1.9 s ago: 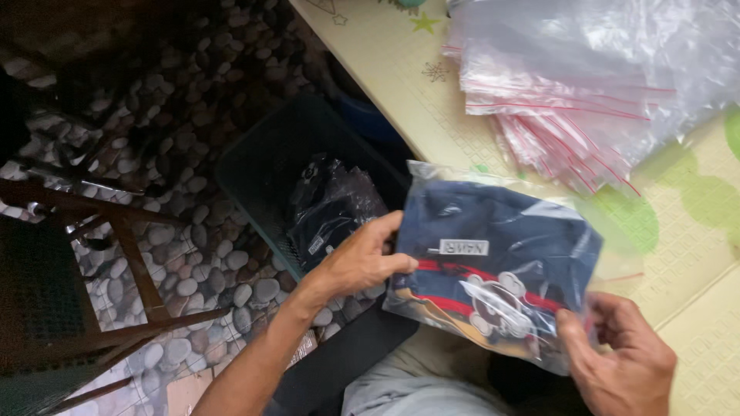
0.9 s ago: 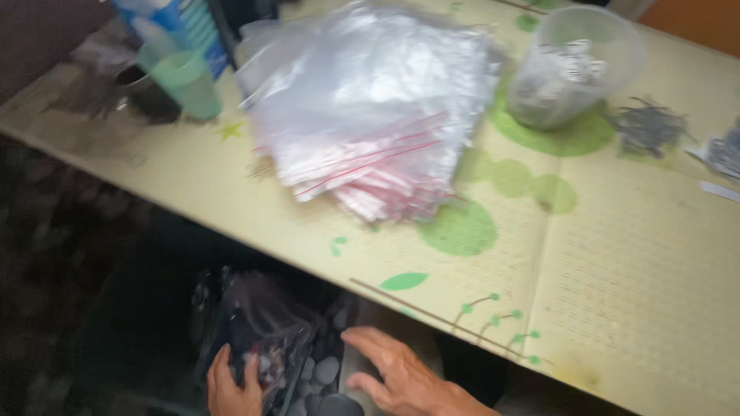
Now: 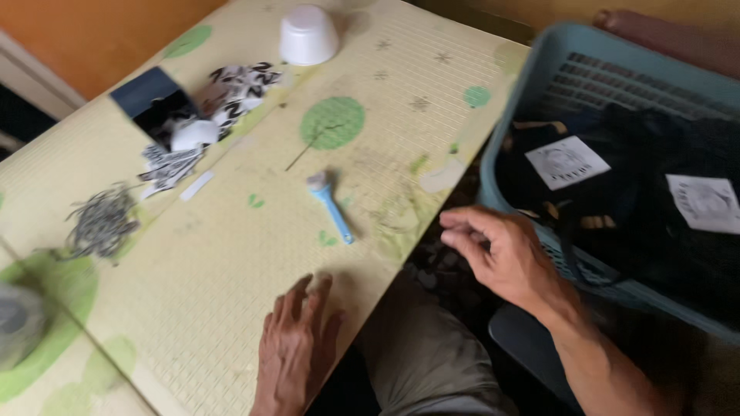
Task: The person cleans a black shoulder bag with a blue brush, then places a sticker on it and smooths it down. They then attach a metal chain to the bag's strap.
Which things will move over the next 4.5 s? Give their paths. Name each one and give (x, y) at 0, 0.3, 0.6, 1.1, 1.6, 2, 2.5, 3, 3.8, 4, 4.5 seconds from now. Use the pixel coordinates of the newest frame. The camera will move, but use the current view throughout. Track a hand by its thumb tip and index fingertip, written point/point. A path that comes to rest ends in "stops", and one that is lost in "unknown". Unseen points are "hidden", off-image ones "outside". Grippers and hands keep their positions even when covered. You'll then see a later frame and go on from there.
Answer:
black shoulder bag: (567, 168) (567, 168) (567, 168) (636, 183) (667, 159) (594, 164) (528, 173) (220, 171) (257, 194) (265, 192) (257, 193)
small blue brush: (330, 206) (330, 206) (330, 206) (330, 206) (330, 206) (330, 206) (330, 206) (330, 206) (330, 206) (330, 206) (408, 116)
left hand: (340, 314)/(328, 276) (384, 218)/(371, 186) (426, 174)/(416, 142) (450, 163)/(436, 117) (472, 153)/(471, 118) (565, 161)/(549, 182) (477, 186)/(472, 177) (191, 187)/(182, 176) (191, 180)/(186, 173) (190, 180)/(186, 170) (166, 172)/(148, 149)
right hand: (445, 236)/(440, 219) (573, 185)/(573, 178) (684, 175)/(696, 175) (677, 199)/(703, 188) (713, 166)/(726, 182) (592, 191)/(597, 201) (596, 187)/(597, 164) (611, 229)/(613, 226) (417, 295)/(404, 298) (380, 262)/(368, 251) (409, 133)/(411, 125)

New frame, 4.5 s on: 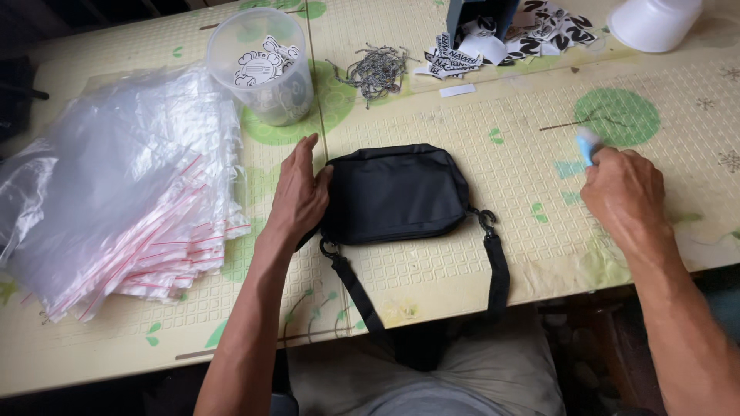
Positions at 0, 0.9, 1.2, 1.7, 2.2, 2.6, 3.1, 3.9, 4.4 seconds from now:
small blue brush: (591, 151) (365, 152) (346, 173) (449, 172) (420, 231) (380, 172) (359, 230) (456, 177) (380, 156)
left hand: (331, 170)/(320, 142) (361, 251)/(321, 195) (363, 250)/(327, 200) (363, 248)/(328, 200) (362, 248)/(326, 200) (362, 249)/(324, 199) (364, 260)/(327, 203) (423, 231)/(414, 196) (422, 232)/(411, 191)
right hand: (589, 176)/(594, 166) (381, 166)/(363, 165) (365, 173)/(346, 171) (470, 165)/(450, 170) (440, 213)/(419, 217) (403, 189)/(384, 183) (382, 229)/(368, 228) (476, 186)/(458, 174) (396, 164)/(381, 150)

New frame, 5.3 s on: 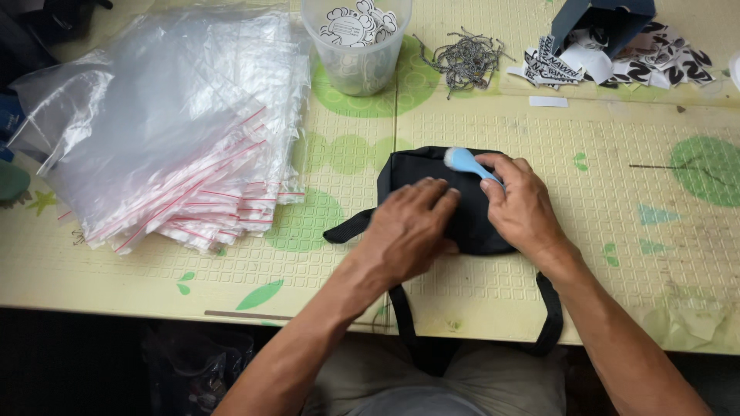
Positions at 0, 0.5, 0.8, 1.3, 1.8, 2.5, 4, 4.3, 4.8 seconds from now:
black shoulder bag: (451, 202) (454, 201) (452, 198) (460, 201) (459, 201) (459, 200) (465, 205) stops
small blue brush: (471, 164) (466, 170) (467, 165) (403, 255) (384, 253) (397, 259) (379, 232) (401, 209) (376, 238)
left hand: (448, 253)/(453, 193) (398, 190)/(406, 195) (413, 193)/(424, 179) (413, 194)/(421, 181) (414, 193)/(421, 179) (414, 199)/(414, 180) (357, 220)/(379, 223) (359, 224)/(382, 210) (360, 250)/(377, 208)
right hand: (484, 182)/(475, 158) (479, 187)/(469, 165) (478, 186)/(467, 165) (430, 251)/(400, 243) (416, 248)/(396, 243) (420, 267)/(398, 250) (407, 251)/(382, 239) (422, 234)/(409, 208) (401, 254)/(379, 238)

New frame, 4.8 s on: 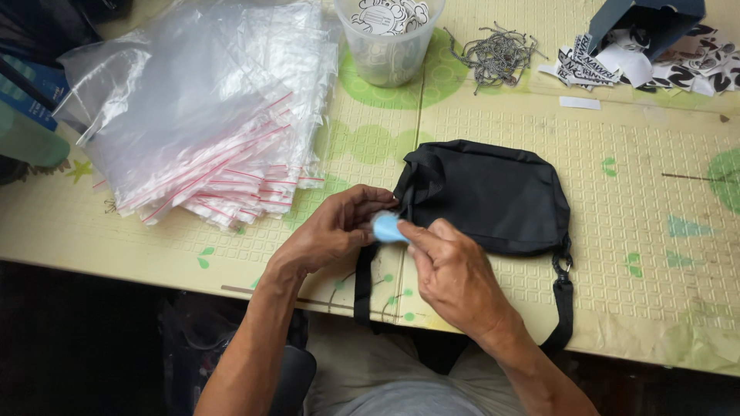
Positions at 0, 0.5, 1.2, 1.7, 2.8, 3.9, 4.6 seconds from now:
small blue brush: (392, 229) (425, 202) (448, 194) (441, 188) (446, 232) (438, 204) (424, 251)
left hand: (375, 240)/(395, 199) (394, 232)/(396, 202) (428, 197)/(424, 185) (448, 230)/(414, 176) (423, 230)/(430, 198) (430, 173)/(432, 203) (434, 179)/(429, 202)
right hand: (416, 246)/(395, 229) (448, 221)/(431, 203) (467, 211)/(456, 194) (463, 201)/(444, 182) (474, 239)/(454, 232) (462, 228)/(444, 206) (447, 263)/(429, 245)

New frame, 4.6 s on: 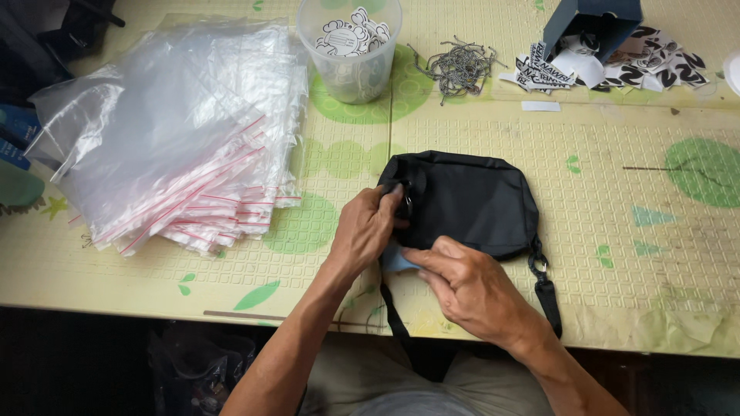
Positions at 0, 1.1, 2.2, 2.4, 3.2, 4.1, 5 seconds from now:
small blue brush: (400, 259) (410, 218) (500, 260) (575, 234) (498, 176) (580, 194) (558, 238)
left hand: (403, 188)/(403, 210) (396, 174)/(387, 204) (361, 203)/(333, 165) (415, 202)/(405, 154) (450, 230)/(415, 199) (503, 242)/(496, 215) (526, 222)/(541, 220)
right hand: (423, 268)/(405, 252) (432, 235)/(414, 219) (522, 285)/(500, 255) (593, 259)/(580, 226) (512, 200)/(504, 174) (591, 213)/(579, 189) (581, 268)/(559, 241)

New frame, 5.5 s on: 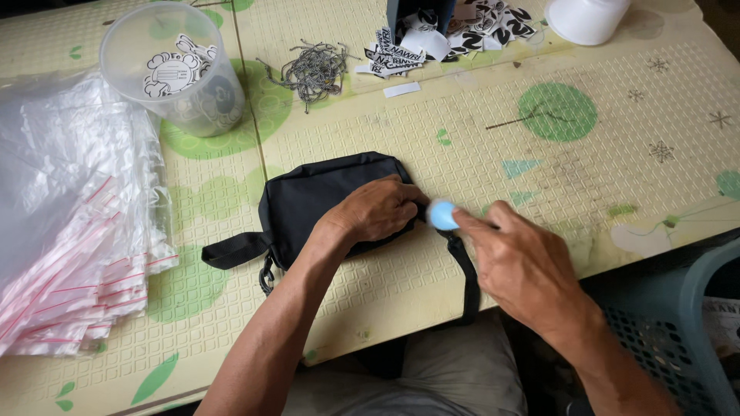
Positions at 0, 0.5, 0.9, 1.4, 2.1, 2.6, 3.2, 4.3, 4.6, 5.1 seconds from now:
small blue brush: (445, 216) (482, 256) (442, 214) (460, 241) (476, 224) (453, 226) (457, 220) (498, 217) (452, 208) (457, 270)
left hand: (411, 207)/(432, 204) (425, 221)/(426, 213) (424, 227)/(410, 195) (423, 228)/(425, 224) (440, 229)/(437, 231) (420, 222)/(440, 219) (432, 218)/(444, 217) (447, 217)/(447, 217) (439, 190)/(440, 189) (414, 198)/(412, 201)
right hand: (482, 238)/(458, 211) (512, 264)/(486, 244) (464, 217)/(440, 205) (489, 252)/(467, 239) (505, 249)/(484, 223) (454, 248)/(477, 233) (471, 237)/(469, 222) (506, 237)/(501, 223) (473, 221)/(462, 214) (476, 289)/(463, 263)

